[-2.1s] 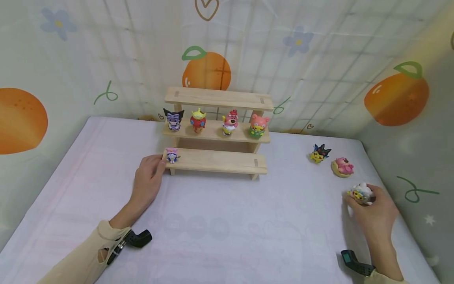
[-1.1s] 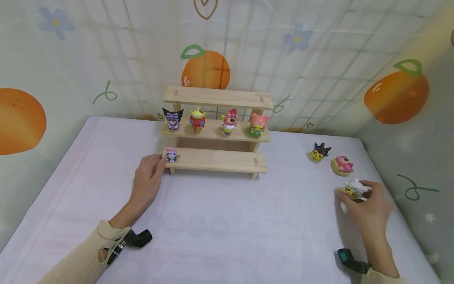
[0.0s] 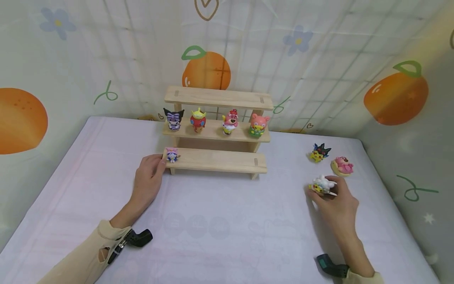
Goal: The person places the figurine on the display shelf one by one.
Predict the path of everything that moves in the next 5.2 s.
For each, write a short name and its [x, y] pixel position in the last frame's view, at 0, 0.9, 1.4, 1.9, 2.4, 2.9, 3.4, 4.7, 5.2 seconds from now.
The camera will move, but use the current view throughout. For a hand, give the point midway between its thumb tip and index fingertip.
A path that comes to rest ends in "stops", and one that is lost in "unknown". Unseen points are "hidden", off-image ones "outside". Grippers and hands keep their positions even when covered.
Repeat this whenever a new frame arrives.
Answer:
yellow figurine with white hood: [322, 186] [307, 179] [293, 170] [278, 163] [265, 162] [251, 159] [239, 156] [202, 151] [195, 152]
right hand: [327, 182] [313, 177] [301, 168] [287, 162] [275, 160] [262, 159] [250, 157] [215, 153] [209, 153]

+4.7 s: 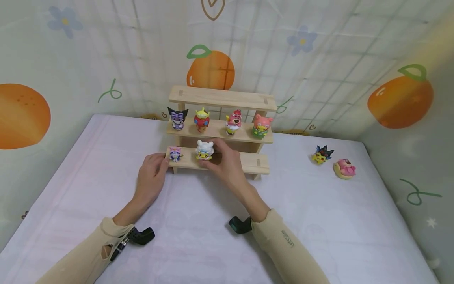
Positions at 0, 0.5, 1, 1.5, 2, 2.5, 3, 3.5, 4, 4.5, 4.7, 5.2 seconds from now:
yellow figurine with white hood: [205, 151] [198, 151] stops
right hand: [218, 152] [212, 152] [209, 151] [211, 151] [212, 151] [218, 154] [235, 159] [268, 155] [321, 142] [338, 147] [337, 149] [332, 152]

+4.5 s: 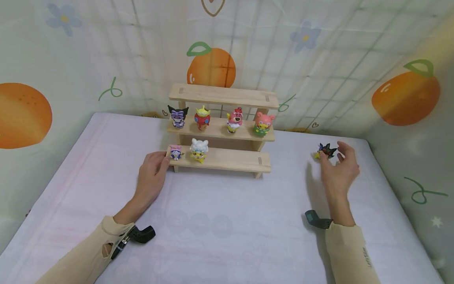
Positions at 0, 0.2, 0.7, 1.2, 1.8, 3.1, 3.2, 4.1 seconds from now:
yellow figurine with black spiky hood: [326, 151] [325, 152] [325, 151] [324, 152] [321, 153] [319, 153] [319, 153] [300, 148]
right hand: [341, 146] [340, 148] [335, 150] [333, 152] [329, 153] [329, 154] [329, 154] [308, 153]

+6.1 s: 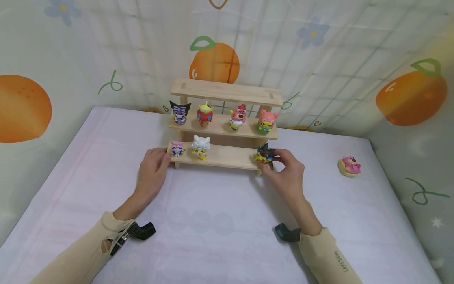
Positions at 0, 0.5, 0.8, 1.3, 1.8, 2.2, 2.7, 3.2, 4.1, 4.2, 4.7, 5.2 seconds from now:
yellow figurine with black spiky hood: [265, 154] [263, 154] [262, 155] [259, 156] [250, 156] [242, 153] [235, 151] [232, 151] stops
right hand: [277, 158] [275, 158] [275, 158] [273, 159] [263, 160] [255, 158] [249, 156] [247, 155] [279, 153] [286, 153] [332, 155] [349, 158]

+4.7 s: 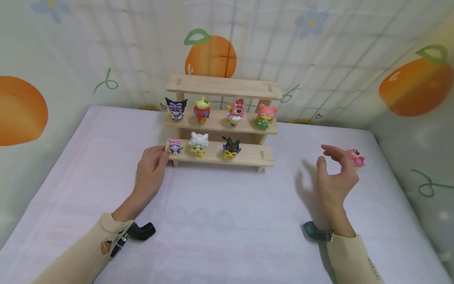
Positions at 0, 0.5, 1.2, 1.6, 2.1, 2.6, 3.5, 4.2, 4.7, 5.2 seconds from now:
pink bear figurine on round base: [355, 158] [355, 158] [355, 158] [354, 160] [354, 160] [345, 160] [320, 158] [297, 160] stops
right hand: [335, 150] [351, 152] [368, 153] [365, 159] [366, 159] [355, 158] [331, 157] [307, 159] stops

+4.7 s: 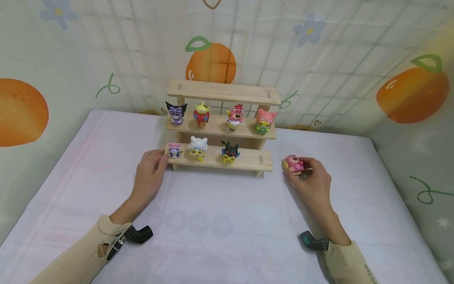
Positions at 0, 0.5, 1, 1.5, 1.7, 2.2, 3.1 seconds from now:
pink bear figurine on round base: [293, 165] [292, 161] [287, 160] [274, 162] [272, 161] [269, 162] [258, 157]
right hand: [305, 165] [304, 161] [301, 160] [288, 162] [286, 162] [286, 163] [274, 161]

